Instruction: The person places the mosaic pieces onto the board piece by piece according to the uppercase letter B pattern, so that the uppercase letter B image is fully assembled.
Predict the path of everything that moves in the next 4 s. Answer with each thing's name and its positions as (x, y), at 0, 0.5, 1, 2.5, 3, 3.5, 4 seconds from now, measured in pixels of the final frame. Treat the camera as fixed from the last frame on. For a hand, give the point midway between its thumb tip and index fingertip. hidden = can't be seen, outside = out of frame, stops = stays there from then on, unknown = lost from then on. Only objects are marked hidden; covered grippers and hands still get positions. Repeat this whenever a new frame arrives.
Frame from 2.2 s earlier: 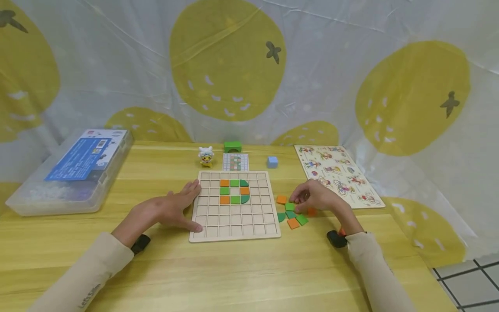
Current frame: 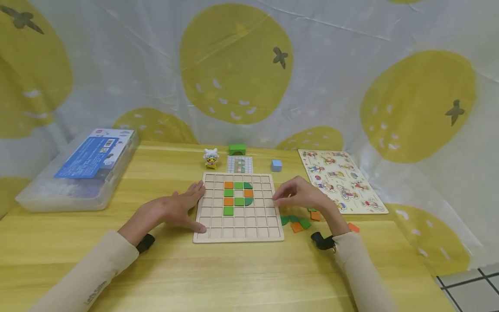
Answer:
orange square tile: hidden (284, 203) (283, 203) (239, 211) stops
right hand: (269, 203) (283, 205) (281, 207) (236, 208) (255, 204) (293, 211) (288, 221)

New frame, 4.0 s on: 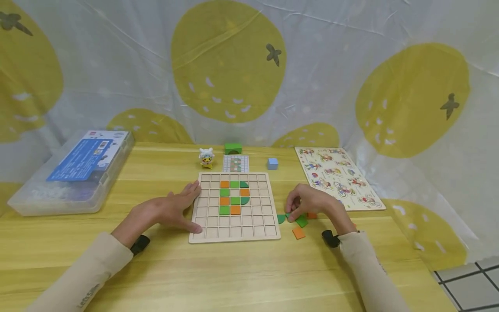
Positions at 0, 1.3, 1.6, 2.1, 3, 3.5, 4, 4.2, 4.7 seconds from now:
dark green quarter-circle tile: (290, 217) (247, 209) stops
green square tile: hidden hidden hidden hidden (301, 211) (300, 212) (299, 212) (297, 212) (258, 219)
right hand: (284, 219) (245, 209) (243, 213) (252, 207) (298, 212) (298, 213) (296, 215) (294, 213) (254, 216)

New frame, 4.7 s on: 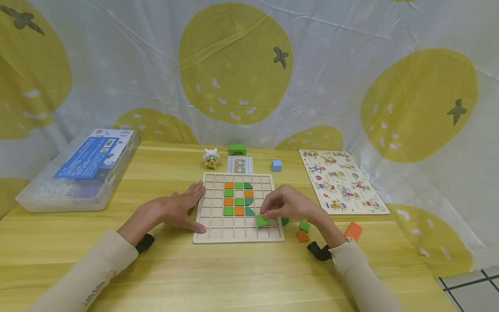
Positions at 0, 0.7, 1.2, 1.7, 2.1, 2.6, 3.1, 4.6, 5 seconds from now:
green square tile: (262, 220) (251, 221) stops
dark green quarter-circle tile: (285, 221) (285, 221) (285, 221) (285, 220) (285, 221) (282, 222) (252, 231) stops
right hand: (258, 217) (247, 220) (256, 215) (283, 220) (281, 224) (277, 221) (248, 228) (295, 234) (298, 237)

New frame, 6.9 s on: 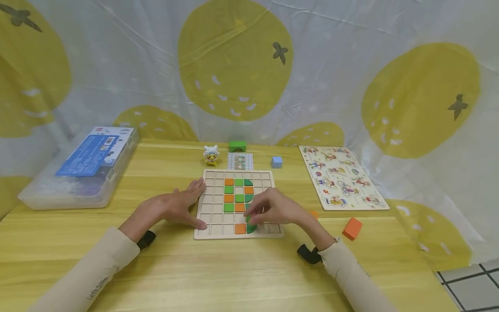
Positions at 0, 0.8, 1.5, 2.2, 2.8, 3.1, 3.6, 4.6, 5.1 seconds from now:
orange square tile: (313, 214) (312, 216) (311, 216) (259, 213) (228, 218) stops
green square tile: (308, 226) (308, 226) (308, 226) (308, 226) (308, 226) (308, 226) (308, 226) (305, 226) (280, 224)
right hand: (246, 222) (307, 215) (307, 219) (257, 211) (225, 216) (231, 213) (289, 223) (299, 228) (274, 222)

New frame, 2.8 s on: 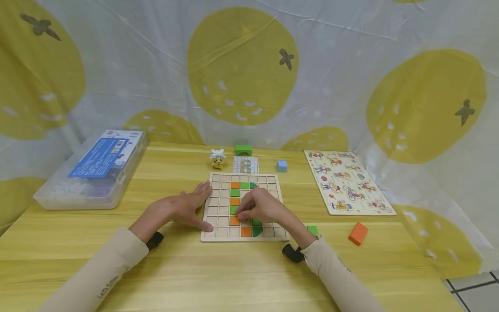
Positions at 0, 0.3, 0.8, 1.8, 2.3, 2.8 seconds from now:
green square tile: (313, 230) (313, 230) (313, 230) (311, 228) (286, 226) hidden
right hand: (231, 218) (238, 215) (295, 226) (304, 231) (280, 224) unknown

